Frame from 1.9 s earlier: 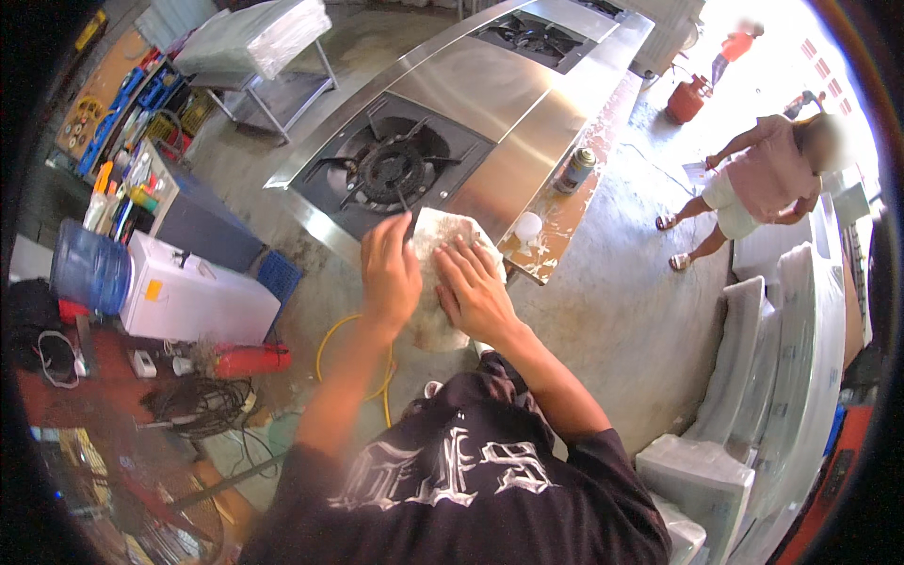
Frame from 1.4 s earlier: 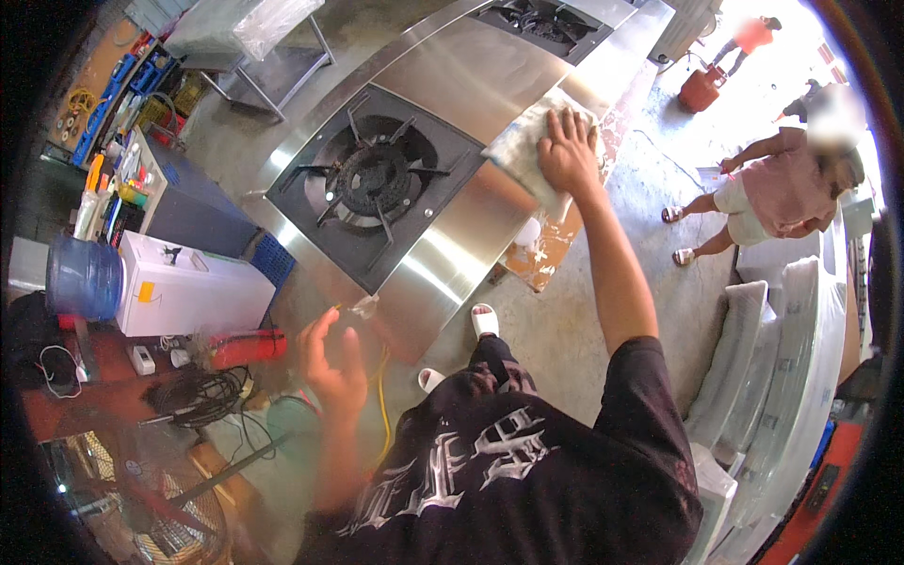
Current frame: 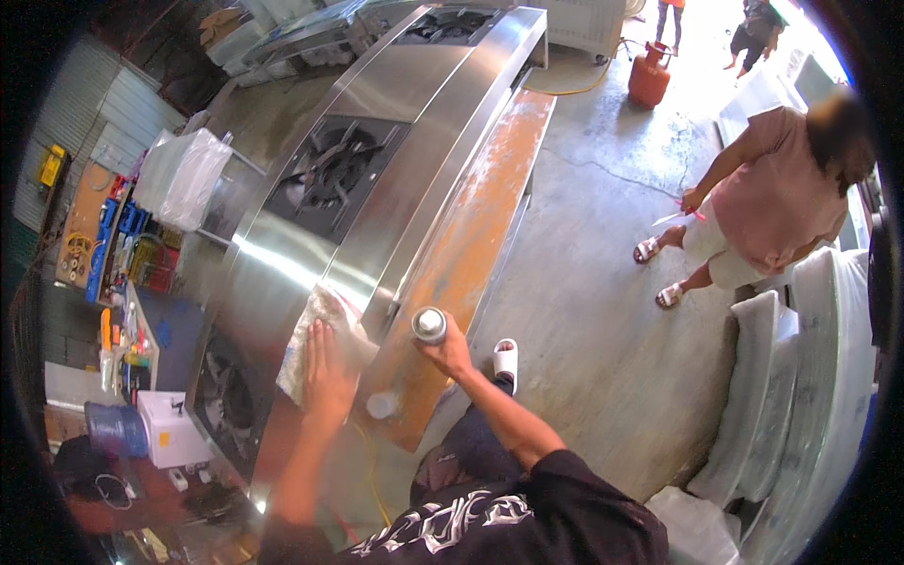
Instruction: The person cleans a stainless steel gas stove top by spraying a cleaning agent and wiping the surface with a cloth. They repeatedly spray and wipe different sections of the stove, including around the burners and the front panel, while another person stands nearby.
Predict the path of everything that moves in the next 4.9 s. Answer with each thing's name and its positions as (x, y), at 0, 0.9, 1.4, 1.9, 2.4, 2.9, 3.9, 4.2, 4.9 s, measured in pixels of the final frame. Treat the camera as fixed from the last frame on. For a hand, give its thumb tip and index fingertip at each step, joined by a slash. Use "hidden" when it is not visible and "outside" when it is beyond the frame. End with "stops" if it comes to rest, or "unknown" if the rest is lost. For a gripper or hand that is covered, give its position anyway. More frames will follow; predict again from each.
white cleaning cloth: (319, 343) (492, 68) (525, 26) (508, 28) (453, 21) (430, 26) (410, 51) (392, 67) (308, 177)
aerosol spray can: (429, 328) (609, 156) (623, 77) (588, 29) (525, 10) (452, 0) (331, 51) (295, 75) (245, 158)
left hand: (355, 368)/(327, 325) (508, 90)/(498, 58) (540, 40)/(528, 21) (534, 25)/(516, 27) (464, 23)/(446, 20) (440, 29)/(415, 23) (406, 56)/(393, 59) (387, 72)/(377, 78) (308, 177)/(288, 194)
right hand: (416, 340)/(434, 311) (591, 170)/(609, 169) (612, 83)/(623, 83) (581, 30)/(585, 29) (522, 15)/(523, 14) (453, 7)/(449, 6) (341, 64)/(330, 70) (309, 88)/(299, 98) (267, 170)/(262, 180)

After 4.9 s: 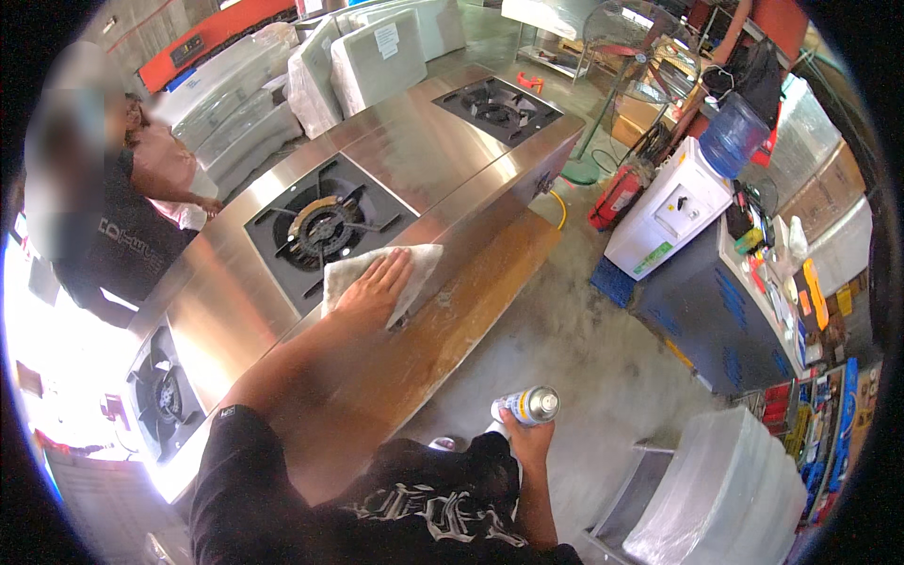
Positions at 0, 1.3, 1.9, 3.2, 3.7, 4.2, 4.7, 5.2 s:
white cleaning cloth: (381, 281) (552, 149) (443, 228) (223, 448) (300, 391) (238, 471) outside outside
aerosol spray can: (524, 408) (612, 217) (554, 213) (496, 336) (471, 367) (425, 390) (298, 511) (225, 556)
left hand: (390, 297)/(410, 261) (572, 160)/(575, 141) (476, 248)/(478, 210) (232, 455)/(207, 447) (312, 400)/(289, 375) (248, 492)/(231, 482) outside outside
right hand: (503, 412)/(518, 401) (612, 206)/(623, 202) (549, 207)/(551, 192) (492, 308)/(499, 264) (464, 342)/(469, 298) (408, 377)/(398, 334) (288, 516)/(262, 482) (222, 561)/(201, 535)

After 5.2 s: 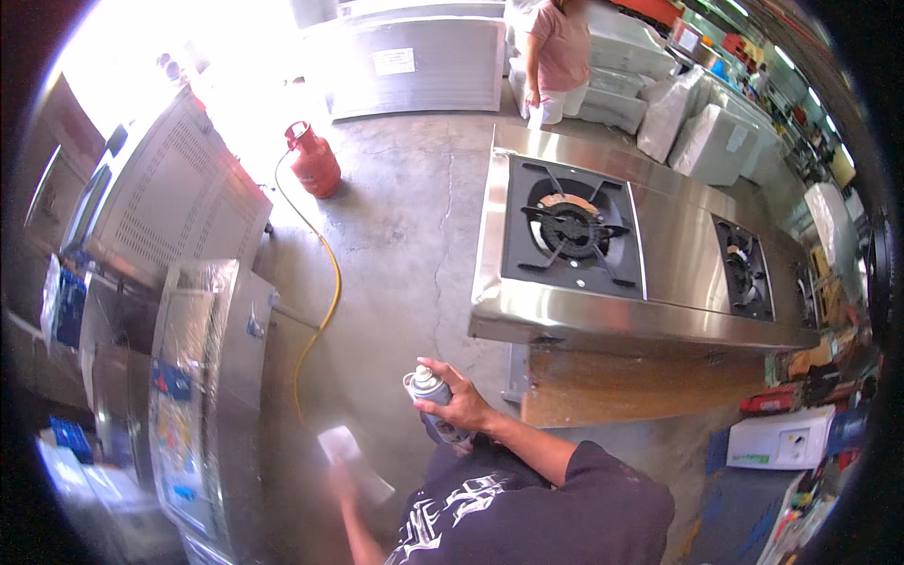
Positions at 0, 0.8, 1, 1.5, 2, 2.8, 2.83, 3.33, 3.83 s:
white cleaning cloth: (353, 463) (306, 275) (314, 215) (361, 157) (365, 135) (354, 157) stops
aerosol spray can: (435, 404) (404, 206) (403, 168) (411, 118) (376, 109) (345, 108) (346, 107) (348, 111) (345, 125)
left hand: (339, 458)/(339, 450) (304, 265)/(308, 276) (316, 202)/(317, 215) (363, 156)/(360, 162) (373, 130)/(372, 139) (358, 153)/(354, 161) stops
right hand: (418, 405)/(421, 359) (395, 196)/(433, 184) (397, 159)/(434, 154) (409, 111)/(438, 113) (382, 102)/(400, 109) (351, 102)/(366, 107) (350, 101)/(366, 106) (353, 103)/(369, 110) (351, 117)/(365, 128)

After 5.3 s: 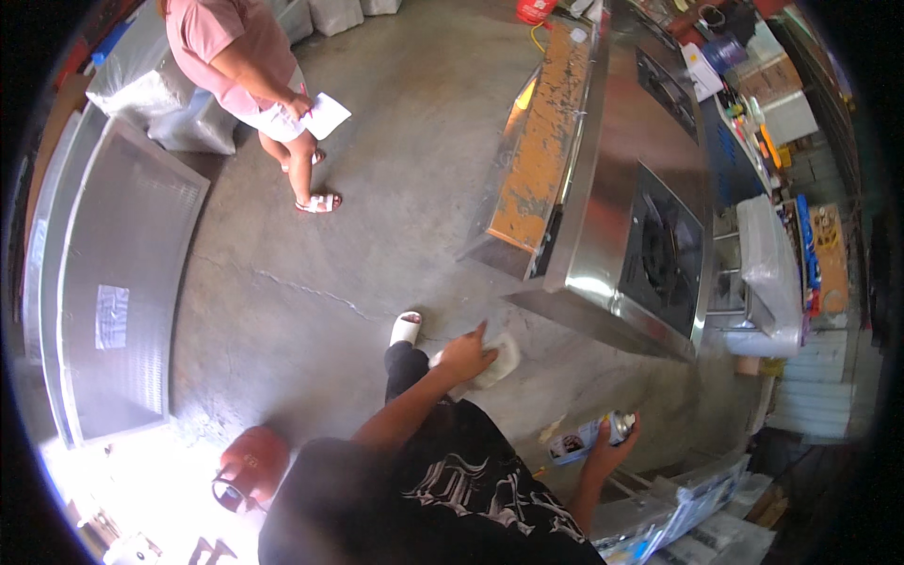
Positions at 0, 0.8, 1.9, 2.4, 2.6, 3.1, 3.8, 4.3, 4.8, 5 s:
white cleaning cloth: (490, 360) (541, 242) (698, 324) (710, 297) (685, 220) (661, 159) (637, 160) (644, 153) (648, 137) (681, 163)
aerosol spray can: (589, 439) (640, 427) (741, 237) (729, 198) (731, 194) (726, 220) (728, 219) (730, 208) stops
left hand: (495, 352)/(485, 320) (534, 245)/(517, 228) (701, 336)/(689, 328) (718, 309)/(708, 308) (689, 218)/(681, 213) (667, 150)/(652, 131) (640, 150)/(625, 132) (652, 142)/(633, 131) (656, 130)/(644, 115) (686, 164)/(674, 148)
right hand: (606, 423)/(633, 416) (660, 422)/(675, 410) (739, 223)/(741, 202) (726, 187)/(724, 166) (729, 182)/(725, 163) (726, 207)/(720, 192) (730, 207)/(728, 195) (732, 198)/(728, 183) (728, 197)/(723, 180) (726, 201)/(721, 185)

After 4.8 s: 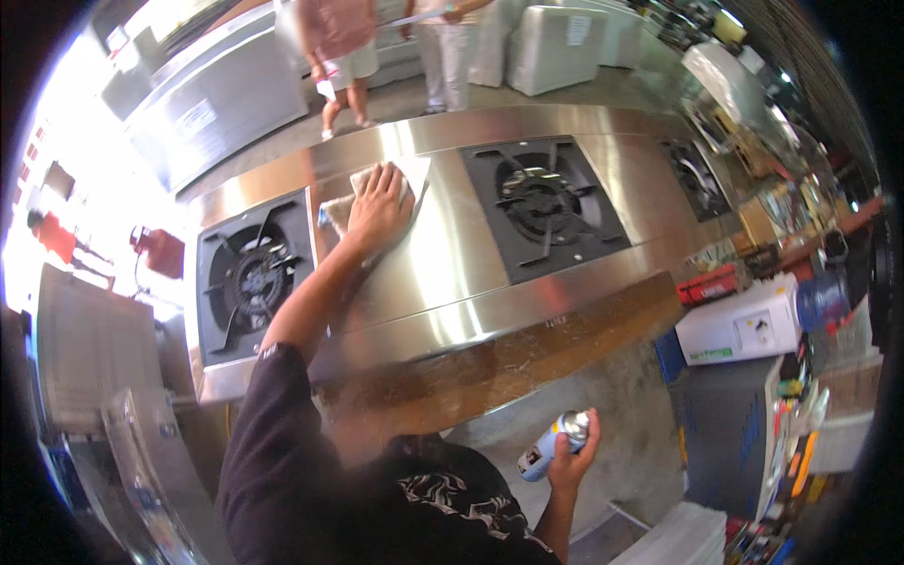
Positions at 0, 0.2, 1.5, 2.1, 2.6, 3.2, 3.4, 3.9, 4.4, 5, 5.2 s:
white cleaning cloth: (376, 196) (464, 292) (639, 490) (508, 562) outside (184, 397) (192, 335) (215, 202) (300, 121) hidden hidden
aerosol spray can: (552, 445) (546, 448) (605, 546) (638, 556) outside (189, 422) (184, 363) (197, 220) (279, 132) (460, 83) (493, 78)
left hand: (421, 207)/(407, 178) (470, 297)/(471, 266) (637, 490)/(629, 496) outside/(502, 562) outside (213, 450)/(189, 403) (199, 389)/(196, 346) (193, 235)/(204, 210) (268, 145)/(289, 130) (445, 87)/(468, 84) (480, 85)/(496, 81)
right hand: (562, 435)/(592, 412) (551, 436)/(579, 416) (617, 548)/(633, 552) (642, 559)/(648, 522) outside/(390, 554) (178, 441)/(171, 393) (165, 374)/(173, 328) (202, 213)/(220, 205) (316, 142)/(327, 148) (495, 118)/(498, 126) (539, 133)/(543, 144)

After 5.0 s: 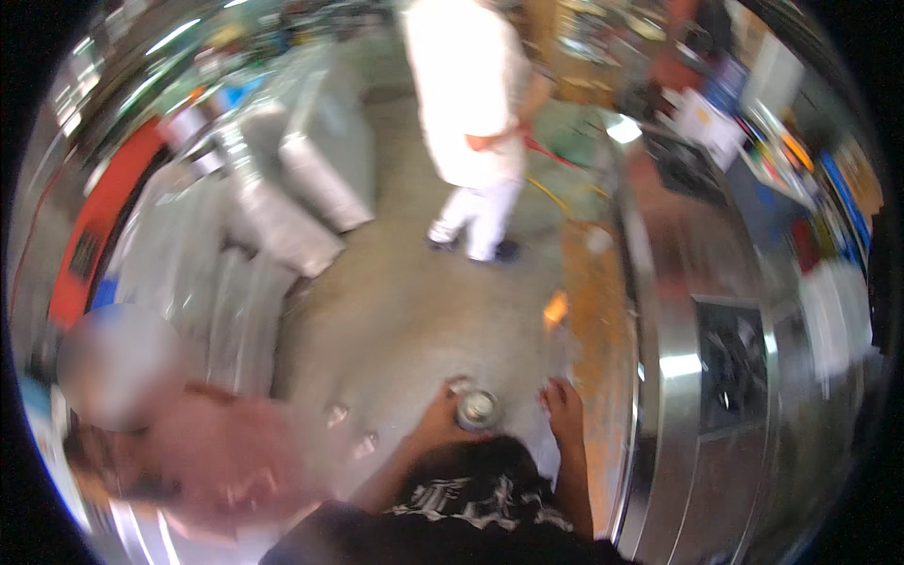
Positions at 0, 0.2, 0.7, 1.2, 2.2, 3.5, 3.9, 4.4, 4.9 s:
white cleaning cloth: hidden hidden hidden (462, 115) (478, 42) (608, 42) (648, 56) (685, 68) (716, 86)
aerosol spray can: (475, 410) (458, 344) (458, 242) (459, 126) (481, 43) (598, 38) (639, 51) (680, 66) (713, 80)
translucent plastic spray can cap: (599, 242) (599, 242) (587, 250) (513, 149) hidden hidden hidden hidden hidden
left hand: (483, 437)/(478, 398) (470, 372)/(463, 340) (468, 261)/(455, 222) (459, 134)/(462, 123) (477, 46)/(479, 45) (602, 39)/(608, 43) (643, 52)/(647, 58) (681, 64)/(684, 70) (713, 81)/(714, 87)
right hand: (549, 388)/(548, 382) (562, 330)/(567, 327) (573, 267)/(596, 264) (516, 173)/(523, 173) (477, 43)/(488, 40) (598, 37)/(608, 43) (639, 50)/(647, 55) (681, 65)/(687, 71) (714, 80)/(719, 86)

